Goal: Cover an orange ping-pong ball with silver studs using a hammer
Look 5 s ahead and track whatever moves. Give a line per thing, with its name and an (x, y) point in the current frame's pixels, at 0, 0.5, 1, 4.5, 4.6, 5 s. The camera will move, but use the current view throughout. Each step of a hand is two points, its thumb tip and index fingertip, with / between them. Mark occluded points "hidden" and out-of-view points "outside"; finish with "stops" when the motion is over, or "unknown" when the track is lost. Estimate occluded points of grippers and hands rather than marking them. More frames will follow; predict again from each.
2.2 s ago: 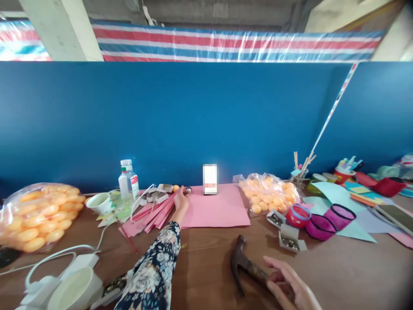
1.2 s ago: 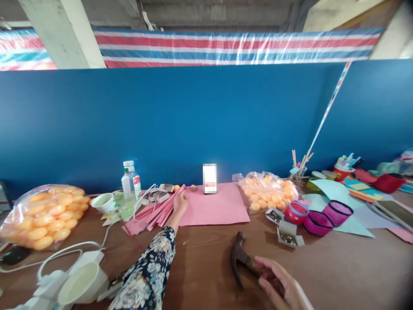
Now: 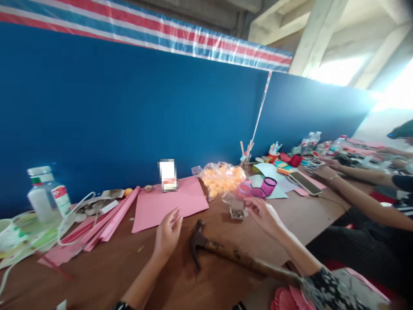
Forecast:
left hand: (181, 217)/(179, 208) (185, 232)/(183, 221) (186, 236)/(186, 226) (189, 240)/(193, 228) (188, 239)/(193, 228) (186, 236)/(188, 226)
right hand: (249, 208)/(244, 201) (239, 209)/(236, 212) (238, 209)/(234, 210) unknown

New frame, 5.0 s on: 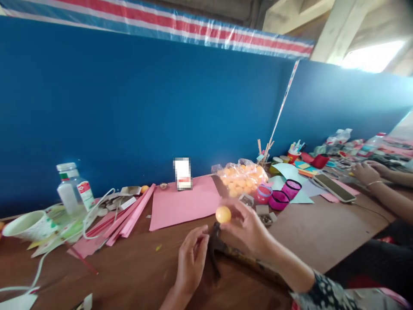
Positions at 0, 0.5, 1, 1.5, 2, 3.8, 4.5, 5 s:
orange ping-pong ball: (223, 214) (215, 255) (219, 263) (222, 267) (223, 267) (220, 274) stops
left hand: (206, 241)/(207, 229) (212, 262)/(210, 243) (213, 268)/(217, 252) (213, 273)/(220, 260) (220, 272)/(222, 253) (218, 271)/(216, 257) (217, 272)/(217, 261) (216, 271)/(215, 257)
right hand: (224, 220)/(222, 203) (221, 270)/(218, 244) (227, 272)/(223, 257) (225, 284)/(224, 258) (228, 276)/(224, 262) (269, 214)/(266, 215) (268, 214)/(267, 216) (272, 216)/(270, 215)

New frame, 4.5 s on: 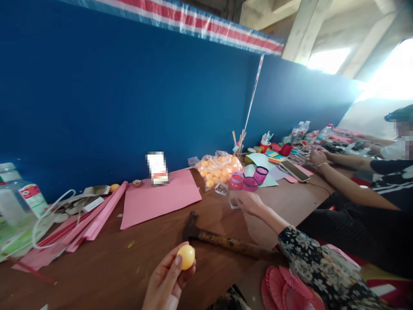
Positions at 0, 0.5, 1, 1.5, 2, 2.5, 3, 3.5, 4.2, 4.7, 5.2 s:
orange ping-pong ball: (186, 257) (188, 256) (184, 247) (177, 248) (178, 249) (180, 250) (181, 249) (181, 251) (184, 256) (177, 256) (182, 256)
silver stud: hidden hidden (217, 220) (185, 244) (186, 247) (188, 249) (189, 247) (190, 250) (192, 256) (186, 253) hidden
left hand: (182, 254)/(186, 246) (183, 254)/(186, 242) (179, 252)/(179, 235) (170, 258)/(171, 239) (174, 257)/(173, 239) (175, 258)/(177, 237) (176, 257)/(175, 236) (177, 258)/(177, 239) (182, 266)/(182, 243) (179, 258)/(176, 240) (181, 255)/(182, 241)
right hand: (239, 199)/(238, 201) (242, 200)/(240, 200) (220, 220)/(218, 219) (188, 245)/(188, 248) (188, 248)/(189, 253) (188, 252)/(190, 257) (192, 248)/(193, 253) (192, 251)/(193, 257) (192, 259)/(197, 257) (190, 258)/(190, 256) (240, 200)/(238, 203)

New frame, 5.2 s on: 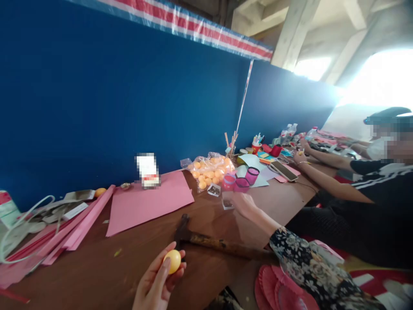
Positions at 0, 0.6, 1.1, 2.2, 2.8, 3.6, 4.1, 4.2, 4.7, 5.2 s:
orange ping-pong ball: (172, 261) (171, 263) (167, 266) (167, 260) stops
silver stud: hidden hidden hidden (208, 221) (170, 265) stops
left hand: (171, 260)/(172, 245) (172, 261)/(173, 247) (164, 262)/(168, 248) (162, 262)/(166, 243) (157, 267)/(161, 249) (160, 267)/(161, 248) (159, 268)/(160, 248) (159, 268)/(160, 248) (160, 266)/(162, 247) (161, 270)/(163, 250)
right hand: (232, 200)/(230, 204) (229, 202)/(227, 204) (228, 201)/(227, 203) (211, 220)/(210, 220) (174, 261)/(173, 265) (174, 260)/(175, 265) (173, 261)/(174, 266) (173, 261)/(174, 266) (173, 261)/(175, 267) (171, 265)/(176, 269)

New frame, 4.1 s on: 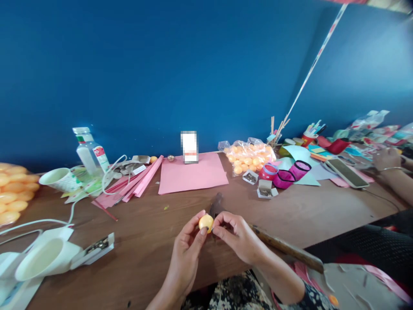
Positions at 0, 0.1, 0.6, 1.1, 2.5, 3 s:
right hand: (215, 227)/(216, 231) (215, 227)/(216, 231) (215, 228)/(216, 232) (215, 230)/(218, 235) (211, 232)/(209, 220) (212, 234)/(212, 220)

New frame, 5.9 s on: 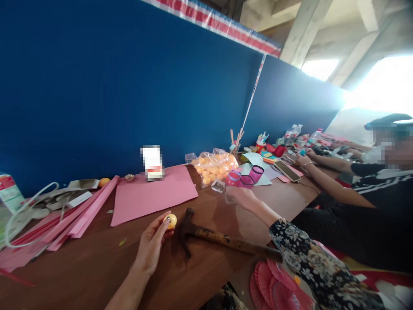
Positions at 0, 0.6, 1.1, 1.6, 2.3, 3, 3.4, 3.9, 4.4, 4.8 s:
orange ping-pong ball: (170, 221) (170, 221) (170, 222) (166, 220) (162, 218) stops
silver stud: hidden hidden hidden (180, 213) (171, 217) (173, 215) (173, 215) (171, 215) (170, 218) (169, 218)
left hand: (169, 221)/(169, 211) (169, 221)/(169, 211) (168, 221)/(168, 211) (164, 220)/(165, 212) (160, 219)/(159, 210) (161, 219)/(160, 210) stops
right hand: (233, 198)/(231, 200) (233, 193)/(233, 195) (232, 194)/(230, 197) (183, 209)/(180, 211) (175, 215)/(173, 217) (176, 213)/(175, 215) (176, 212)/(175, 215) (174, 215)/(173, 217) (174, 216)/(173, 218) (173, 217)/(172, 221)

